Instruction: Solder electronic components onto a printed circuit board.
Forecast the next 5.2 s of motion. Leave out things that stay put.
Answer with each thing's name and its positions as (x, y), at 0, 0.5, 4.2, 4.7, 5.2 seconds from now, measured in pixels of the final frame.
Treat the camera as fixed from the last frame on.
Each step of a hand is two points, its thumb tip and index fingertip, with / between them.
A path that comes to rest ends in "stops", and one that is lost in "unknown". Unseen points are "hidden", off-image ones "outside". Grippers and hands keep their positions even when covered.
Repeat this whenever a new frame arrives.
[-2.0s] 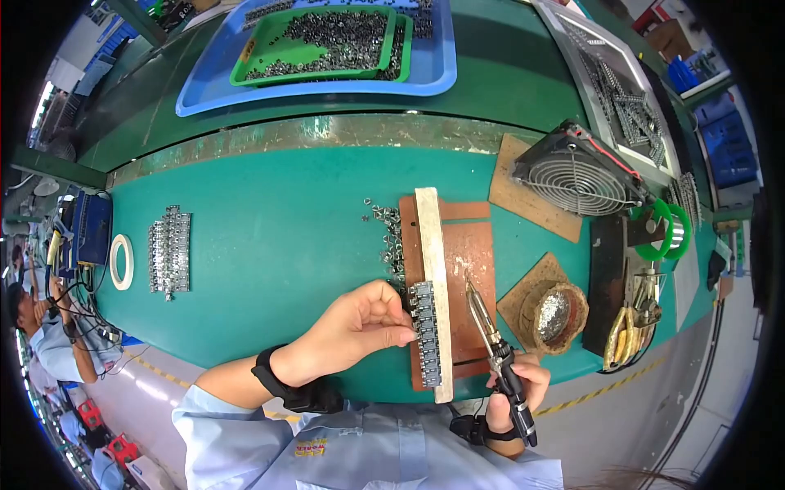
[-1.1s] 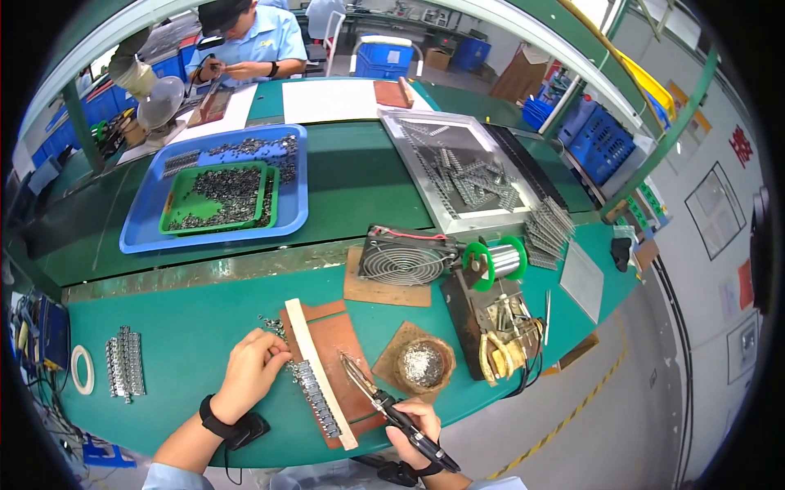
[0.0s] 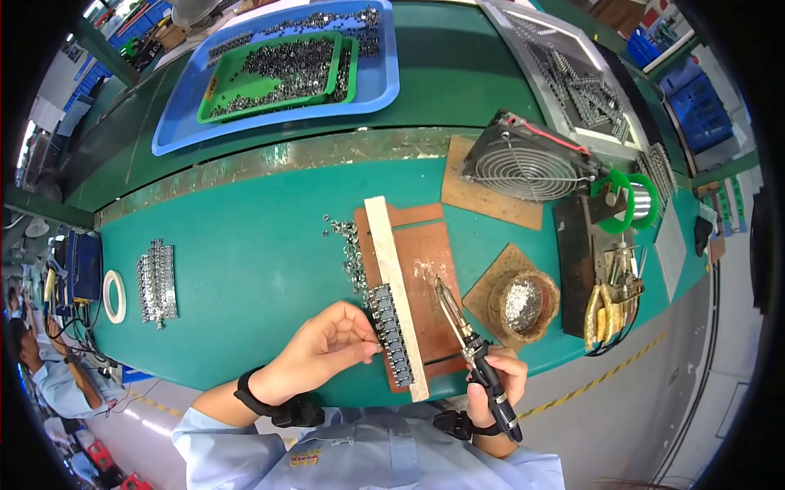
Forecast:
black soldering iron: (475, 350) (476, 354) (474, 398) (478, 361) (480, 357)
left hand: (372, 351)/(371, 335) (376, 354)/(373, 336) (379, 352)/(371, 327) (377, 353)/(370, 329) (334, 305)/(332, 295)
right hand: (466, 387)/(491, 356) (464, 389)/(492, 361) (469, 432)/(494, 401) (471, 400)/(495, 367) (472, 397)/(496, 365)

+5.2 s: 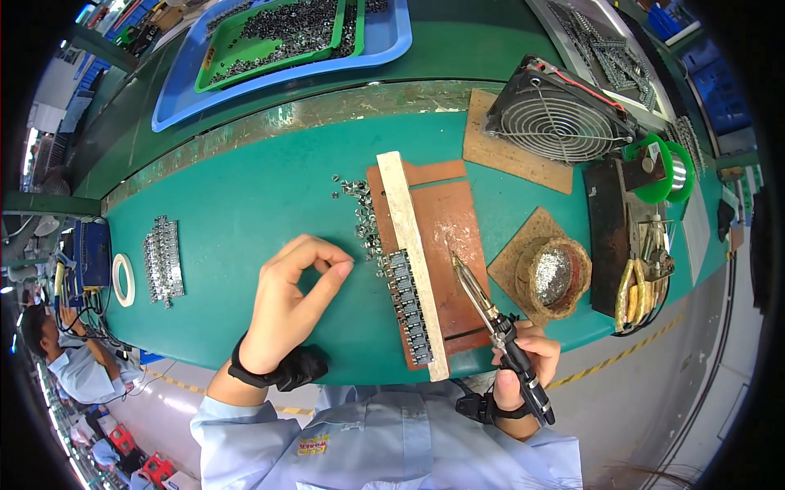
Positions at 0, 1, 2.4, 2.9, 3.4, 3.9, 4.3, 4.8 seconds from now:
black soldering iron: (504, 332) (500, 331) (498, 332) (499, 333) (504, 379) (480, 388) (510, 359) (456, 348)
small metal electronic component: hidden (373, 339) (401, 330) (402, 331) (403, 332) (405, 331) (401, 330) (420, 410)
left hand: (345, 274)/(342, 263) (365, 345)/(373, 333) (391, 333)/(382, 305) (393, 333)/(384, 307) (392, 335)/(387, 313) (397, 335)/(388, 316) (390, 335)/(380, 319) (411, 408)/(383, 413)
right hand: (494, 377)/(521, 341) (496, 374)/(520, 336) (492, 369)/(519, 337) (492, 371)/(519, 339) (496, 417)/(525, 383) (477, 420)/(500, 391) (484, 402)/(529, 372) (426, 416)/(468, 376)

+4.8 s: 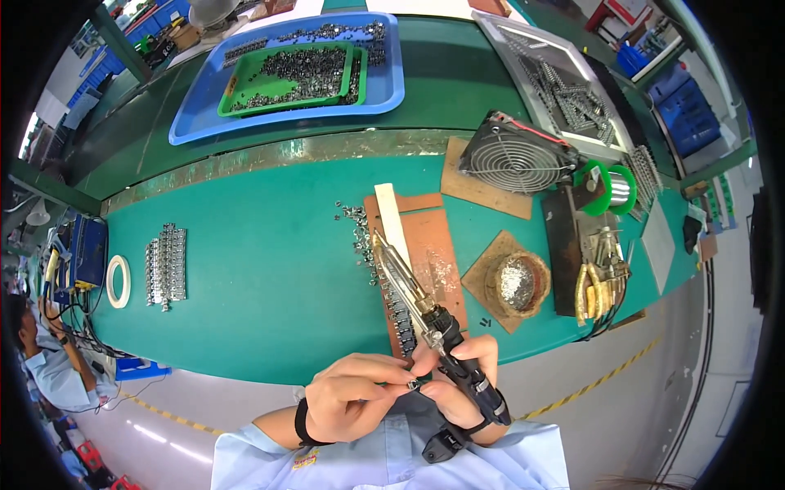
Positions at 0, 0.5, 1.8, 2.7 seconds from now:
black soldering iron: (442, 328) (469, 337) (472, 333) (503, 319)
small metal electronic component: (415, 385) (432, 390) (437, 388) (393, 329)
left hand: (405, 387)/(383, 385) (417, 390)/(401, 398) (422, 387)/(409, 397) (382, 330)/(373, 309)
right hand: (419, 393)/(453, 350) (434, 398)/(479, 366) (442, 393)/(491, 357) (493, 354)/(507, 321)

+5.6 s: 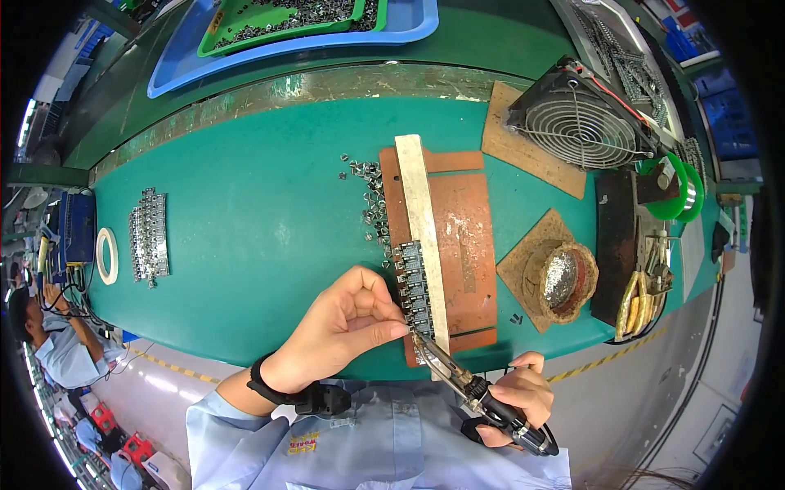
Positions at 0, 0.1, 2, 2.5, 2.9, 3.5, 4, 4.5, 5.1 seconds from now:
black soldering iron: (477, 392) (474, 392) (503, 326) (504, 327) (504, 324) (500, 323) (501, 325) (512, 376) (485, 399)
small metal electronic component: hidden hidden hidden (376, 339) (390, 337) (406, 336) stops
left hand: (399, 332)/(387, 303) (399, 332)/(387, 303) (376, 274)/(374, 262) (366, 342)/(368, 332) (380, 342)/(385, 331) (398, 341)/(392, 323) (398, 341)/(392, 320) (397, 341)/(391, 327) (400, 342)/(391, 330)
right hand: (471, 432)/(495, 390) (470, 428)/(493, 390) (479, 366)/(519, 334) (483, 369)/(519, 333) (485, 368)/(523, 331) (479, 368)/(519, 332) (477, 370)/(518, 334) (494, 413)/(533, 369) (474, 441)/(502, 403)

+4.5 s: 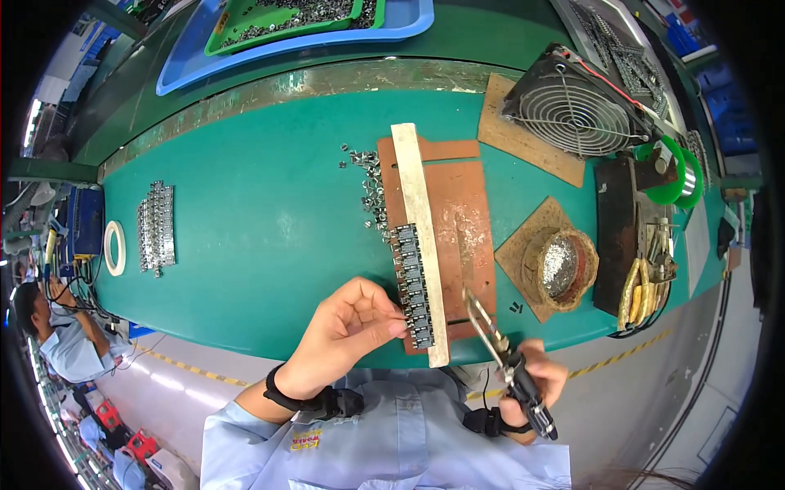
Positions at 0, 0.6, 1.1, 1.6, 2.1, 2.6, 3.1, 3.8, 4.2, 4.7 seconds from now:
black soldering iron: (513, 365) (485, 389) (473, 386) (472, 386) (558, 354) (483, 390) (479, 389) (524, 359) (502, 316) (489, 322)
left hand: (395, 326)/(389, 312) (399, 327)/(390, 315) (401, 326)/(389, 314) (402, 326)/(388, 314) (404, 325)/(391, 315) (403, 325)/(390, 316) (401, 326)/(391, 316) (397, 325)/(391, 314) (346, 293)/(343, 282) (351, 236)/(347, 228)
right hand: (494, 403)/(534, 358) (474, 432)/(502, 392) (465, 417)/(490, 388) (464, 418)/(489, 389) (543, 374)/(571, 366) (472, 422)/(502, 393) (470, 421)/(499, 393) (497, 402)/(537, 367) (479, 367)/(521, 336) (474, 364)/(510, 336)

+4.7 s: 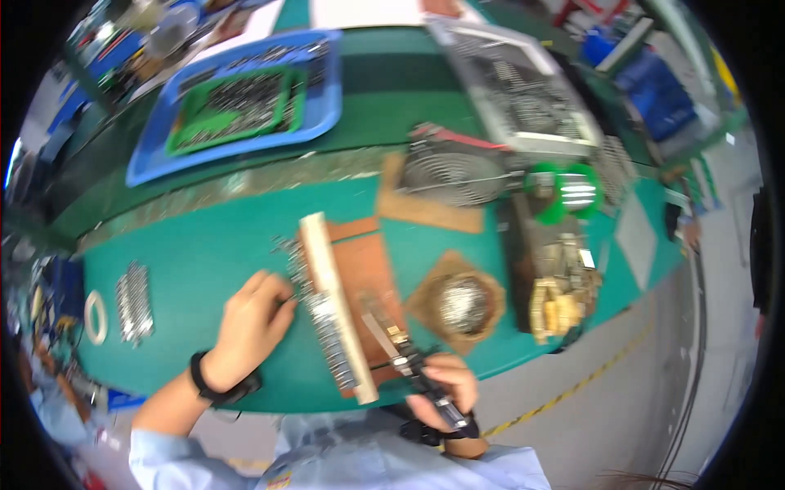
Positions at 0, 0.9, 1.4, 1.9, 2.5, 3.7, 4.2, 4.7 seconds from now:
black soldering iron: (410, 364) (404, 349) (418, 354) (423, 356) (427, 359) (417, 424) (425, 426) (416, 427)
small metal electronic component: hidden (310, 381) (323, 379) (334, 380) (341, 380) stops
left hand: (286, 308)/(282, 301) (301, 382)/(303, 374) (314, 383)/(314, 373) (328, 381)/(321, 373) (334, 381)/(326, 372) (335, 381)/(326, 366) stops
right hand: (406, 402)/(431, 372) (404, 384)/(421, 360) (407, 388)/(433, 364) (414, 394)/(441, 367) (416, 400)/(444, 372) (422, 452)/(439, 428) (427, 457)/(446, 429) (422, 454)/(439, 430)

